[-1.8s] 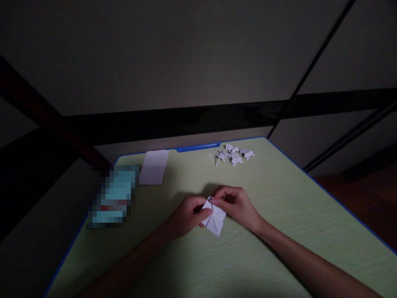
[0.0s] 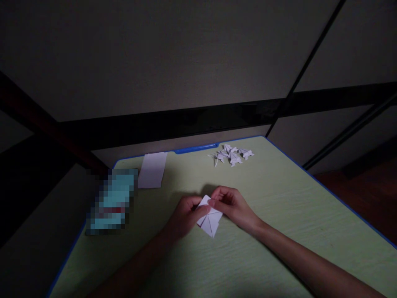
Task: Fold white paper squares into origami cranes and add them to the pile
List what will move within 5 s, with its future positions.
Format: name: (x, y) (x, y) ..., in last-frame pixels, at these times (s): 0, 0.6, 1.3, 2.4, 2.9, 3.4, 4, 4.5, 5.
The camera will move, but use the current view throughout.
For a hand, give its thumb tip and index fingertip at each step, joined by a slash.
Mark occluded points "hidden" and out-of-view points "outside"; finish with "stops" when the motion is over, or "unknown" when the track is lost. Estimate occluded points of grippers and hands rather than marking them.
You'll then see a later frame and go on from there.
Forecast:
partly folded white origami paper: (210, 216) (207, 216) (203, 208) (206, 206) (204, 204) (204, 203) (201, 201) stops
left hand: (211, 207)/(208, 217) (210, 208)/(203, 213) (209, 205)/(206, 204) (207, 203)/(204, 210) (208, 206)/(207, 210) (207, 208)/(207, 209) (207, 201)/(203, 211) (208, 201)/(204, 210) (208, 201)/(206, 207)
right hand: (208, 202)/(213, 205) (209, 205)/(216, 215) (209, 206)/(218, 216) (211, 203)/(215, 200) (212, 204)/(210, 202) (213, 209)/(211, 212) (212, 204)/(217, 205) stops

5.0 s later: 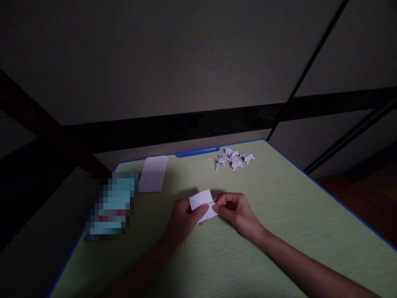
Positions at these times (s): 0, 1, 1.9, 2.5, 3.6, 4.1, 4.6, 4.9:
partly folded white origami paper: (203, 206) (200, 208) (202, 211) (206, 214) (206, 221) (208, 221) (207, 220) (204, 211)
left hand: (209, 206)/(207, 213) (207, 210)/(205, 214) (209, 211)/(207, 215) (212, 211)/(208, 214) (209, 217)/(205, 217) (206, 218)/(203, 218) unknown
right hand: (211, 207)/(219, 214) (212, 211)/(213, 216) (208, 213)/(216, 223) (211, 208)/(221, 226) (210, 217)/(216, 227) (211, 216)/(219, 225) (214, 213)/(216, 224) (210, 209)/(218, 222)

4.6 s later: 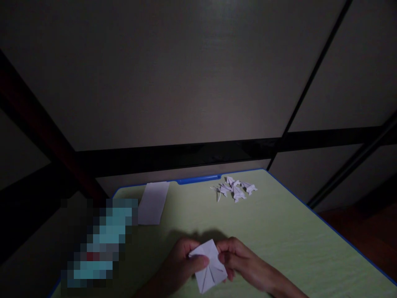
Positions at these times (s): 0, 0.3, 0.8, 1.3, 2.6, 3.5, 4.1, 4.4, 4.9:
partly folded white origami paper: (208, 266) (205, 253) (202, 251) (202, 254) (209, 256) (209, 256) (208, 256) (209, 257) (211, 252)
right hand: (216, 258)/(218, 272) (211, 252)/(220, 269) (214, 259)/(215, 269) (214, 253)/(212, 249) (212, 242)/(218, 248) (215, 238)/(222, 246) (211, 246)/(220, 249) (212, 248)/(222, 254) (213, 242)/(220, 252)

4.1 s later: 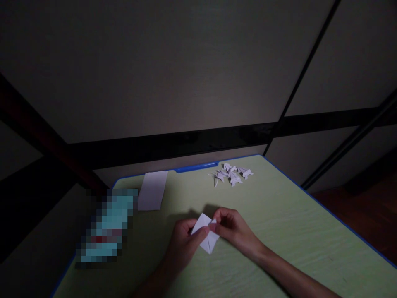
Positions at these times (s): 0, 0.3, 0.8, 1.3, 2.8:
left hand: (210, 227)/(207, 238) (211, 230)/(208, 240) (209, 227)/(210, 233) (210, 228)/(210, 236) (209, 228)/(210, 229)
right hand: (209, 225)/(217, 227) (210, 226)/(219, 231) (210, 221)/(218, 230) (213, 218)/(219, 232) (211, 226)/(208, 226)

